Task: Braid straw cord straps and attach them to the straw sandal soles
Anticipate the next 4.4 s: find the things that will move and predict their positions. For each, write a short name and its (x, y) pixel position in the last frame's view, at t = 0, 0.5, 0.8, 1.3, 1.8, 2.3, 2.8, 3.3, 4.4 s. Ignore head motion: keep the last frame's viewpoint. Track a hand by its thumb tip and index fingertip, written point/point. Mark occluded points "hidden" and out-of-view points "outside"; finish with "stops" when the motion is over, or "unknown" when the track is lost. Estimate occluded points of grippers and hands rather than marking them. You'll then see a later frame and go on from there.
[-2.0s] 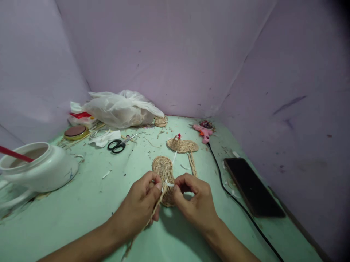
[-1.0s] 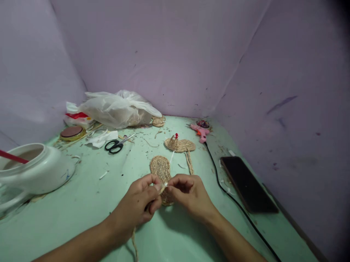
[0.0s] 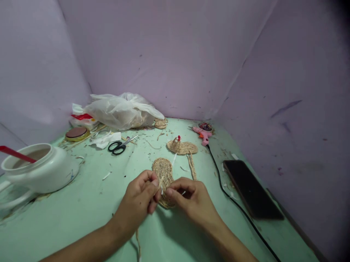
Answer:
braided straw cord: (137, 234) (156, 230) (182, 241) (181, 225) (190, 229) (193, 230) (171, 168) (194, 213) (150, 233)
left hand: (160, 179)/(157, 186) (161, 185)/(161, 194) (161, 186)/(162, 195) (162, 185)/(160, 194) (160, 185)/(161, 193) (162, 191)/(165, 198) (148, 167)/(146, 176) (174, 243)/(156, 242) (168, 194)/(162, 204)
right hand: (166, 192)/(165, 194) (165, 190)/(168, 192) (160, 189)/(162, 189) (164, 188)/(165, 192) (166, 191)/(164, 197) (165, 195)/(163, 201) (177, 184)/(171, 171) (180, 172)/(172, 174) (164, 191)/(165, 196)

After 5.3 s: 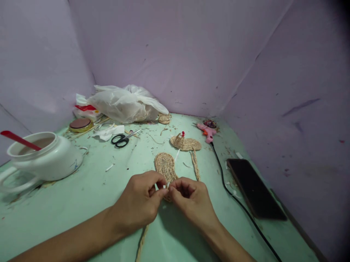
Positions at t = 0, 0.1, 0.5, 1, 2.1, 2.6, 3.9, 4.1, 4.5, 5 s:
braided straw cord: (144, 234) (145, 233) (148, 232) (148, 233) (151, 230) (154, 225) (151, 227) (150, 229) (143, 225) (138, 233)
left hand: (165, 189)/(165, 190) (164, 188)/(167, 195) (164, 190)/(165, 198) (162, 190)/(162, 203) (163, 189)/(165, 202) (167, 185)/(168, 197) (163, 190)/(166, 204) (163, 190)/(166, 204) (168, 187)/(168, 197) (165, 202)/(165, 208)
right hand: (169, 189)/(168, 195) (169, 188)/(168, 194) (168, 190)/(165, 196) (169, 192)/(164, 197) (170, 191)/(166, 196) (170, 187)/(168, 193) (170, 192)/(164, 197) (168, 192)/(165, 197) (172, 189)/(171, 194) (174, 194)/(173, 196)

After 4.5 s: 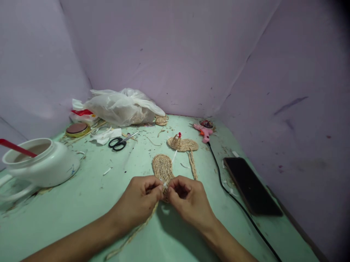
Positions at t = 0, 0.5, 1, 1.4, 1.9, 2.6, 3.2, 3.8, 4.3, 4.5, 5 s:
braided straw cord: (141, 228) (136, 235) (137, 229) (142, 210) (152, 215) (219, 179) (189, 177) (186, 187) (189, 189) (201, 186) (198, 167)
left hand: (165, 188)/(165, 198) (162, 203)/(162, 210) (163, 197)/(161, 204) (160, 175)/(157, 182) (164, 179)/(163, 190) (149, 188)/(146, 194) (152, 176)/(156, 179) (156, 177)/(156, 174) (145, 177)/(146, 183) (131, 158)/(136, 150) (155, 187)/(156, 186)
right hand: (169, 190)/(168, 195) (172, 195)/(170, 197) (177, 183)/(176, 187) (172, 215)/(177, 214) (157, 201)/(165, 194) (211, 163)/(213, 162) (185, 171)/(182, 170) (178, 171)/(176, 179) (180, 169)/(180, 176) (186, 165)/(184, 169) (182, 177)/(183, 168)

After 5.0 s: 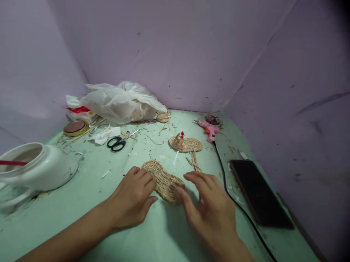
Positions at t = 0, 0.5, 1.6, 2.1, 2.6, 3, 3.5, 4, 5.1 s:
plain straw sandal sole: (164, 183) (162, 187) (160, 186) (158, 190) (164, 179) (166, 177) stops
small straw sandal with red and white beads: (185, 143) (185, 143) (185, 143) (185, 143) (185, 143) (185, 143) (181, 144) hidden (138, 171)
left hand: (154, 194)/(155, 193) (155, 191)/(168, 178) unknown
right hand: (183, 187)/(185, 176) (165, 195)/(163, 185) (167, 197)/(162, 193) (161, 212)/(166, 174) (169, 194)/(170, 168) (190, 168)/(187, 157) (188, 153)/(184, 141) unknown

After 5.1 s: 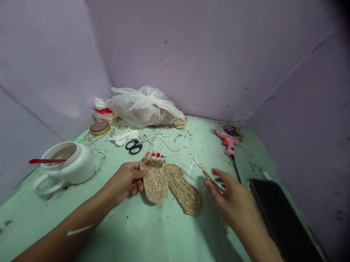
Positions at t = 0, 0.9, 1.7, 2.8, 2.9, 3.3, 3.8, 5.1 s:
plain straw sandal sole: (183, 188) (188, 189) (186, 187) (175, 182) (175, 182) (175, 181) (179, 178) (174, 183)
small straw sandal with red and white beads: (155, 178) (164, 182) (161, 181) (208, 164) (208, 146) (204, 140) stops
braided straw cord with white tie: (211, 179) (225, 170) stops
left hand: (151, 172)/(146, 175) (161, 171)/(159, 164) (159, 168)/(155, 164) (164, 167)/(163, 167) (162, 167)/(161, 167) (164, 172)/(164, 178) (168, 178)/(170, 185) (170, 169)/(174, 166)
right hand: (207, 182)/(207, 177) (194, 211)/(191, 187) (194, 218)/(195, 203) (211, 166)/(206, 160) (211, 150)/(207, 149) (187, 183)/(188, 184) (178, 191)/(187, 174) (171, 198)/(175, 186)

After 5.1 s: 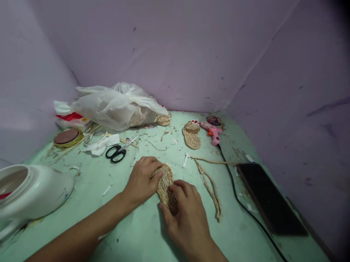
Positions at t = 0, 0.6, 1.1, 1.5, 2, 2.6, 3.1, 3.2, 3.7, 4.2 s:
plain straw sandal sole: (166, 187) (167, 187) (170, 189) (170, 189) (170, 189) (156, 203) (150, 203) (148, 196) (151, 197) (150, 200)
straw sandal with one red bead: (164, 119) (164, 119) (168, 121) (174, 125) (182, 176) (173, 187) (174, 190) (187, 183) (180, 191) (178, 191)
left hand: (160, 172)/(165, 167) (160, 160)/(163, 161) unknown
right hand: (166, 204)/(168, 190) (164, 203)/(168, 191) (160, 200)/(167, 189) (184, 183)/(184, 171) (189, 177)/(187, 173) (177, 191)/(176, 184) (180, 189)/(179, 191) (190, 187)/(190, 190) (191, 191)/(187, 185) (183, 220)/(180, 191)

